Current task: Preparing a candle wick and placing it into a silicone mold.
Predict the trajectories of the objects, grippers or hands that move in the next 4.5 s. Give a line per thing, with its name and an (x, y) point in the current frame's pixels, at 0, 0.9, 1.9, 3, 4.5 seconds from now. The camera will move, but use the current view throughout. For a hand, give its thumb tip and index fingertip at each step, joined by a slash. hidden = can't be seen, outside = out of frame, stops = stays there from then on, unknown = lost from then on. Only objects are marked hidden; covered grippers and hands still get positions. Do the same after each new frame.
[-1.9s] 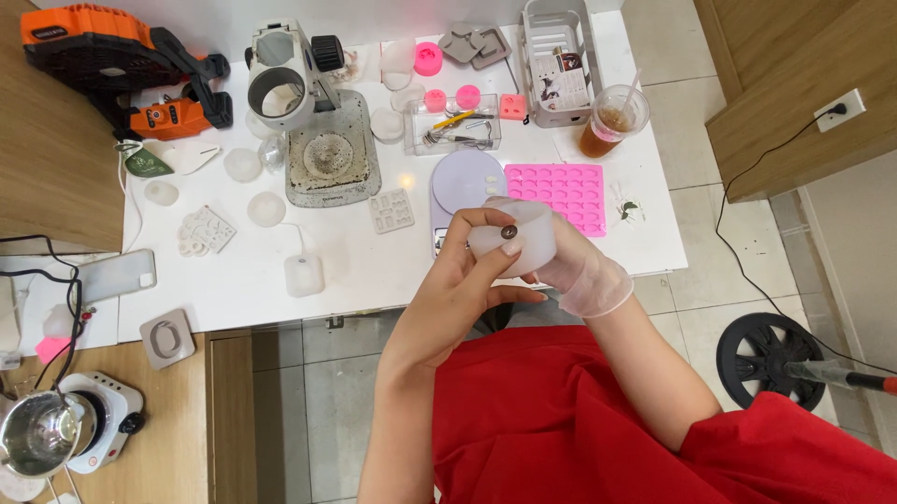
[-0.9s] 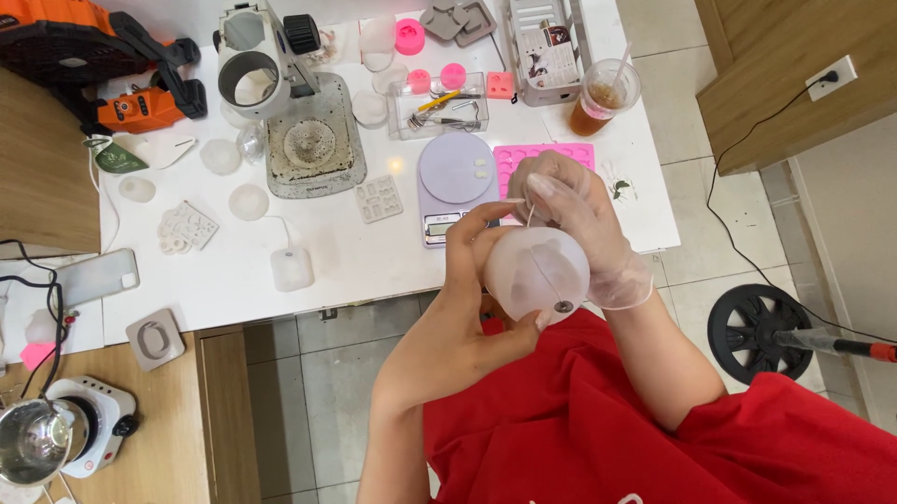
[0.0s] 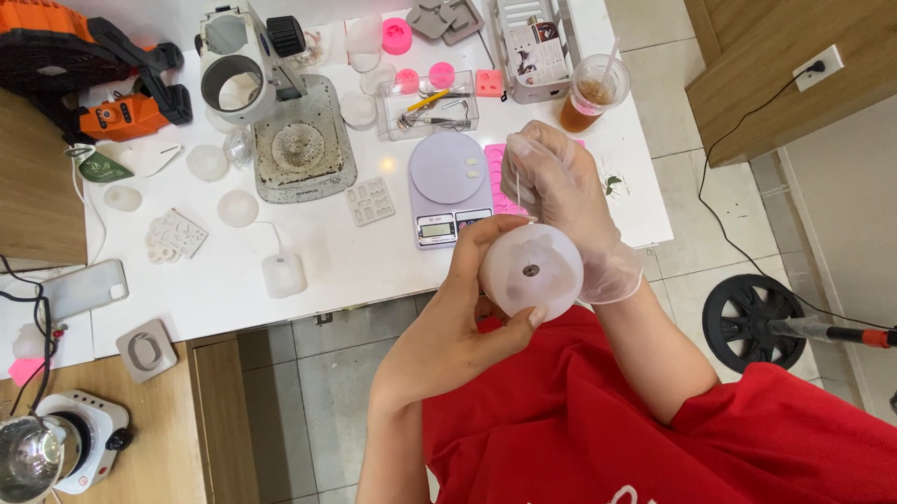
round translucent silicone mold: (533, 272) (532, 277) (519, 266) (523, 267) (509, 271)
candle wick with metal tab: (524, 235) (523, 227) (504, 246) (509, 246) (499, 250)
left hand: (534, 319)/(523, 223) (534, 321)/(527, 232) (519, 265)/(504, 228) (509, 266)/(514, 235) (507, 262)/(502, 235)
right hand: (518, 144)/(530, 175) (521, 136)/(536, 167) (496, 183)/(482, 190) (488, 211)/(487, 217) (484, 210)/(489, 222)

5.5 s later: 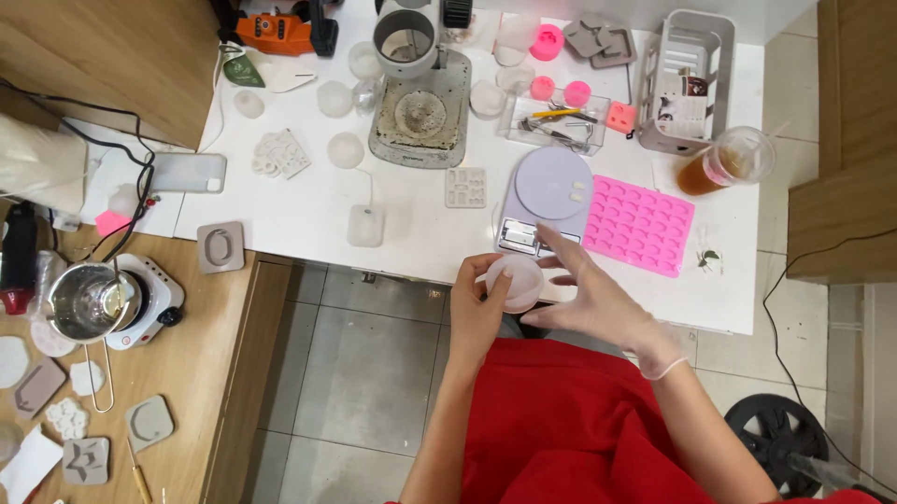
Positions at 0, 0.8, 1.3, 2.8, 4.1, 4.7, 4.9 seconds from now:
square translucent silicone mold with wick: (366, 225) (362, 224) (371, 222) (376, 216) stops
left hand: (510, 274)/(505, 257) (385, 241)/(362, 217) (394, 235)/(375, 214) (390, 215)/(384, 213) stops
right hand: (523, 322)/(541, 227) (492, 307)/(494, 254) (489, 301)/(493, 249) (495, 308)/(496, 256) (500, 310)/(507, 261) stops

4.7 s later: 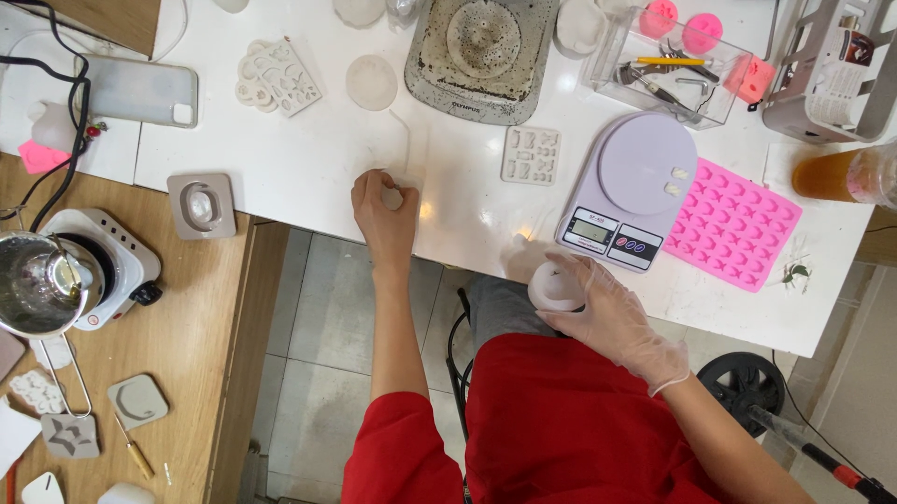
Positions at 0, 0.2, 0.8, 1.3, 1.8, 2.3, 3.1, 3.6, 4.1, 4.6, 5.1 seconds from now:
round translucent silicone mold: (556, 287) (557, 286) (484, 205) (454, 174) (461, 206) (461, 206) (461, 206) (461, 206) (461, 206) (434, 222) (481, 228)
candle wick with metal tab: (555, 274) (556, 274) (482, 193) (445, 160) (452, 188) (452, 188) (452, 188) (452, 188) (452, 188) (431, 196) (483, 206)
square translucent silicone mold with wick: (391, 199) (392, 197) (390, 192) (393, 223) (588, 373) (750, 498) (777, 486) (617, 390) (349, 241) (346, 252) (346, 252)
left hand: (402, 193)/(396, 189) (405, 190)/(397, 187) (417, 199)/(363, 159) (408, 221)/(364, 196) (540, 308)/(516, 265) (607, 351)/(600, 309) (620, 338)/(613, 299) (546, 317)/(536, 281) (349, 231)/(328, 209) (437, 225)/(399, 206) (508, 238)/(457, 200)
right hand: (543, 316)/(552, 254) (545, 315)/(554, 252) (487, 235)/(481, 168) (464, 211)/(454, 148) (552, 247)/(533, 241) (608, 295)/(595, 293) (609, 263)/(600, 266) (604, 272)/(578, 259) (577, 292)/(564, 286) (490, 235)/(488, 209) (559, 230)/(552, 211)

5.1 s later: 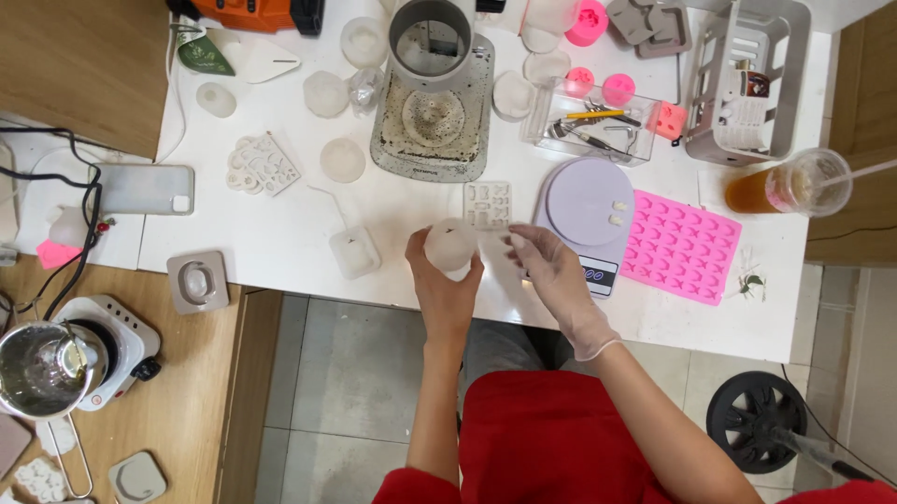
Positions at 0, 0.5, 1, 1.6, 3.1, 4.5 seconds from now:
round translucent silicone mold: (450, 245) (547, 284) (577, 288) (566, 280) (531, 274) (512, 279)
candle wick with metal tab: (450, 228) (554, 262) hidden hidden hidden (508, 261)
left hand: (477, 258)/(429, 230) (550, 296)/(539, 265) (605, 307)/(601, 281) (607, 300)/(607, 280) (571, 293)/(564, 278) (565, 330)/(551, 260)
right hand: (515, 242)/(510, 230) (584, 264)/(556, 230) (618, 280)/(589, 245) (624, 282)/(590, 244) (581, 262)/(581, 274) (575, 265)/(546, 268)

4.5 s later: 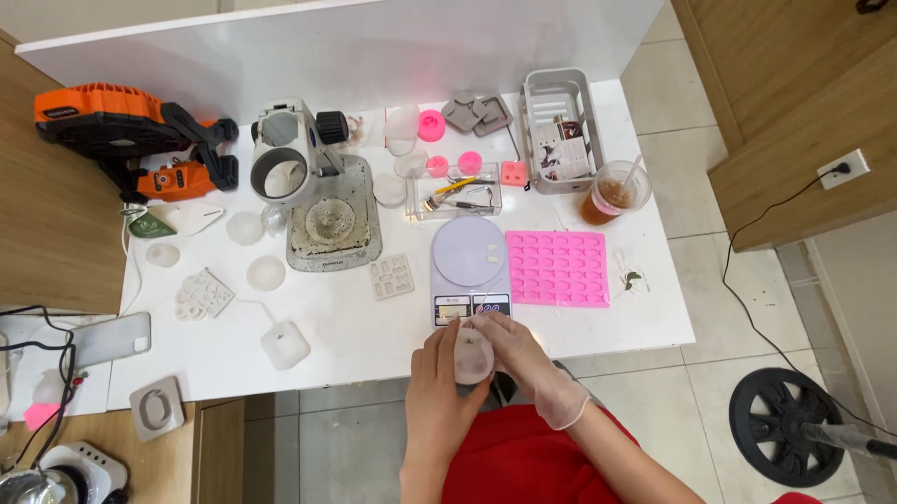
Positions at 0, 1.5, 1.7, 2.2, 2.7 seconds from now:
round translucent silicone mold: (471, 353) (324, 346) stops
candle wick with metal tab: (468, 339) (309, 334) stops
gray silicone star molds: (467, 112) (480, 119) (494, 107) (454, 191) (411, 319)
left hand: (488, 380)/(457, 321) (390, 331)/(349, 315) (408, 326)/(374, 304) (445, 307)/(422, 276) (391, 346)/(423, 303)
right hand: (479, 322)/(463, 330) (485, 148)/(491, 123) (481, 135)/(486, 115) (490, 207)/(476, 193) (441, 362)/(422, 343)

